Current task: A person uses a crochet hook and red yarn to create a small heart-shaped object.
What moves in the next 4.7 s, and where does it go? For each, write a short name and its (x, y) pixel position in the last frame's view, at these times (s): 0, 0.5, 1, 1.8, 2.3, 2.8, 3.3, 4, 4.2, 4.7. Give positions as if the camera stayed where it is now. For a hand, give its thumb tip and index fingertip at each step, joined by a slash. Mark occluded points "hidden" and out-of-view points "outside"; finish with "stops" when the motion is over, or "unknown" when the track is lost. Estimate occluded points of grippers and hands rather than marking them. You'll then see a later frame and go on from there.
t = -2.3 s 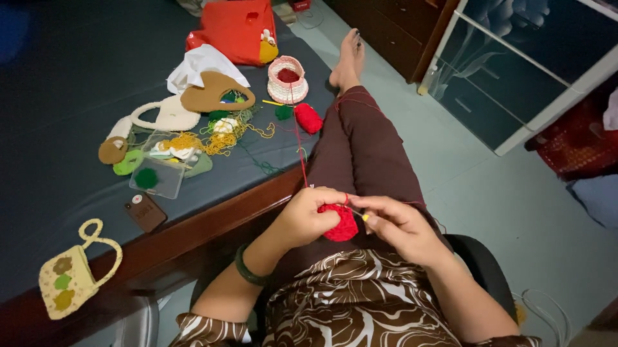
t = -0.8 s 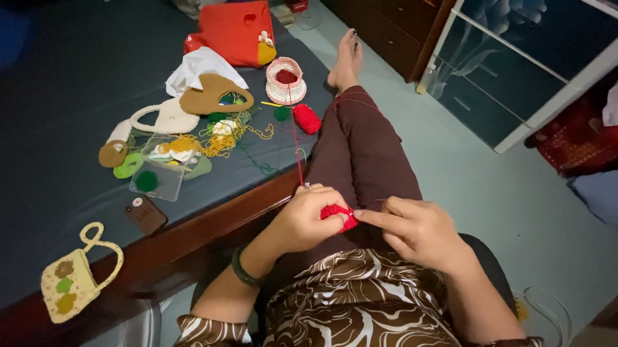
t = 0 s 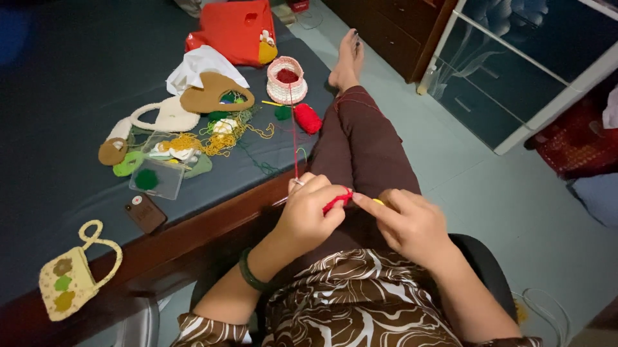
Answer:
red crochet piece: (338, 200) (345, 218) (355, 202) (343, 219) (338, 224) (352, 223) (355, 202) (341, 224) (342, 207) (338, 211)
yellow-handled crochet hook: (377, 201) (370, 217) (367, 207) (370, 204) (372, 212) (371, 215) (367, 209) (367, 220) (380, 206) (366, 202)
left hand: (343, 204)/(345, 198) (341, 220)/(343, 223) (357, 206)/(360, 187) (349, 219)/(355, 191) (343, 217)/(357, 203) (350, 222)/(356, 215) (348, 207)/(356, 205) (341, 222)/(358, 201) (350, 213)/(358, 205) (346, 213)/(354, 186)
right hand: (382, 209)/(360, 198) (375, 219)/(355, 208) (371, 210)/(356, 200) (376, 209)/(370, 205) (378, 214)/(372, 213) (377, 217)/(358, 205) (374, 211)/(359, 195) (388, 220)/(360, 216) (386, 216)/(363, 207) (377, 210)/(359, 202)

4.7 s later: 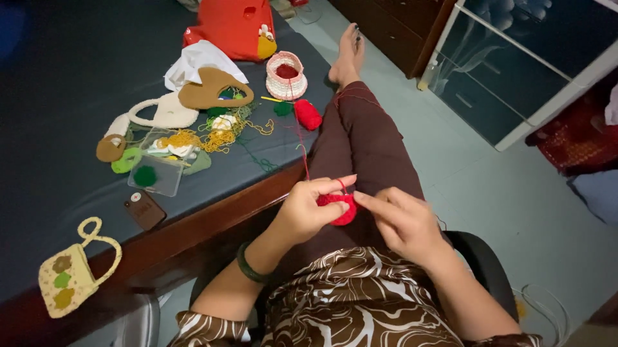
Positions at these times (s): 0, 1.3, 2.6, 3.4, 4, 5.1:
red crochet piece: (339, 208) (361, 195) (350, 214) (346, 215) (344, 214) (347, 209)
left hand: (347, 211)/(355, 183) (358, 200)/(363, 176) (350, 215)/(361, 190) (349, 210)/(354, 210) (346, 209)/(350, 212) (357, 214)/(361, 194)

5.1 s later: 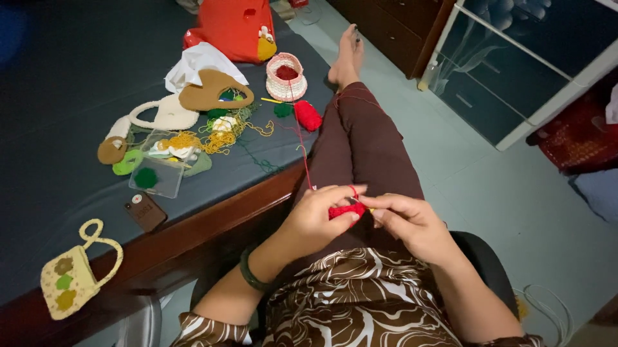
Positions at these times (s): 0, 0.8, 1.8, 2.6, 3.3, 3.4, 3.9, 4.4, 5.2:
red crochet piece: (347, 209) (347, 213) (335, 222) (340, 230) (348, 215) (349, 217) (346, 207) (339, 221) (327, 240)
yellow-handled crochet hook: (372, 210) (371, 199) (365, 201) (368, 212) (375, 209) (374, 210) (367, 207) (368, 196) (364, 215)
left hand: (357, 214)/(361, 193) (354, 211)/(354, 178) (347, 216)/(355, 192) (352, 223)/(363, 212) (357, 215)/(361, 191) (357, 214)/(362, 188) (363, 202)/(360, 192) (347, 209)/(345, 173) (332, 220)/(361, 194)
right hand: (377, 213)/(363, 203) (374, 206)/(374, 189) (379, 209)/(369, 202) (375, 212)/(357, 202) (382, 210)/(365, 197) (381, 212)/(364, 201) (371, 207)/(363, 193) (380, 204)/(370, 197) (374, 218)/(366, 217)

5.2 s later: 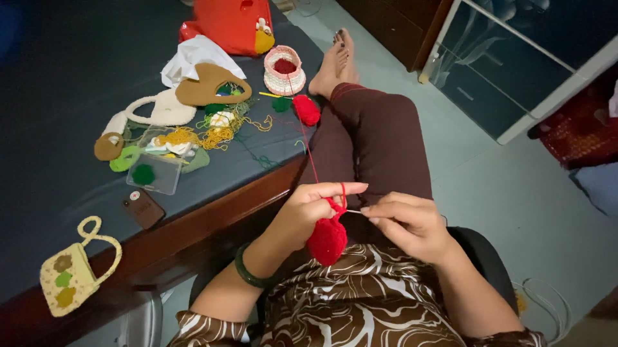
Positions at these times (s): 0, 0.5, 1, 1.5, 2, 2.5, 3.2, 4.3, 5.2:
red crochet piece: (326, 239) (343, 214) (343, 214) (332, 228) (334, 227) (349, 217) (354, 231) (351, 223) (349, 203)
yellow-handled crochet hook: (363, 213) (366, 197) (367, 197) (364, 204) (371, 212) (372, 204) (370, 210) (369, 204) (378, 196)
left hand: (331, 219)/(361, 192) (348, 213)/(354, 173) (349, 212)/(353, 170) (336, 211)/(355, 181) (342, 218)/(357, 203) (354, 214)/(361, 176) (351, 211)/(360, 186) (351, 215)/(358, 178) (356, 205)/(360, 169)
right hand: (373, 217)/(366, 216) (374, 204)/(367, 200) (375, 201)/(368, 197) (373, 210)/(366, 207) (375, 214)/(368, 212) (379, 207)/(365, 194) (357, 215)/(358, 218) (368, 211)/(359, 197) (383, 199)/(374, 180)

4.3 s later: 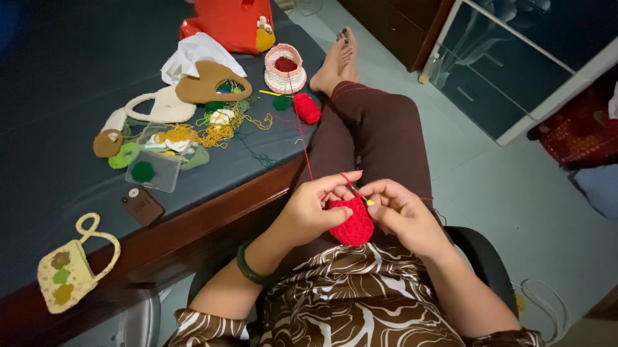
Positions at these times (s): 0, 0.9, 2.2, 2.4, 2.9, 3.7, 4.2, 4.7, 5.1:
red crochet piece: (351, 222) (351, 201) (339, 215) (339, 216) (338, 215) (338, 217) (343, 196) (334, 202) (343, 210)
left hand: (352, 213)/(359, 176) (358, 203)/(362, 167) (337, 199)/(354, 172) (337, 198)/(353, 172) (336, 199)/(352, 172) (342, 214)/(357, 185) (356, 195)/(358, 170) (347, 206)/(351, 176) (352, 211)/(361, 191)
right hand: (369, 209)/(360, 195) (384, 197)/(375, 179) (381, 208)/(367, 197) (381, 208)/(366, 197) (380, 207)/(366, 198) (384, 216)/(366, 209) (369, 201)/(359, 192) (380, 203)/(360, 193) (379, 210)/(363, 201)

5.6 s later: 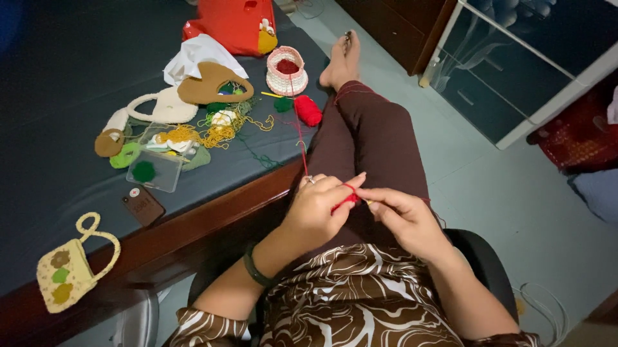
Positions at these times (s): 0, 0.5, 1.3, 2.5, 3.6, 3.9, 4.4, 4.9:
red crochet piece: (346, 200) (343, 216) (343, 220) (342, 222) (350, 196) (350, 215) (362, 195) (342, 217)
yellow-handled crochet hook: (370, 202) (373, 200) (371, 209) (366, 219) (366, 201) (369, 211) (367, 202) (371, 198)
left hand: (354, 204)/(363, 188) (355, 208)/(359, 174) (349, 217)/(364, 190) (351, 222)/(348, 218) (346, 199)/(345, 197) (349, 215)/(348, 211) (360, 199)/(366, 177) (351, 209)/(352, 172)
right hand: (374, 205)/(360, 195) (372, 206)/(371, 195) (379, 209)/(368, 194) (389, 220)/(365, 216) (386, 210)/(365, 201) (376, 213)/(356, 201) (373, 202)/(364, 188) (372, 205)/(371, 198)

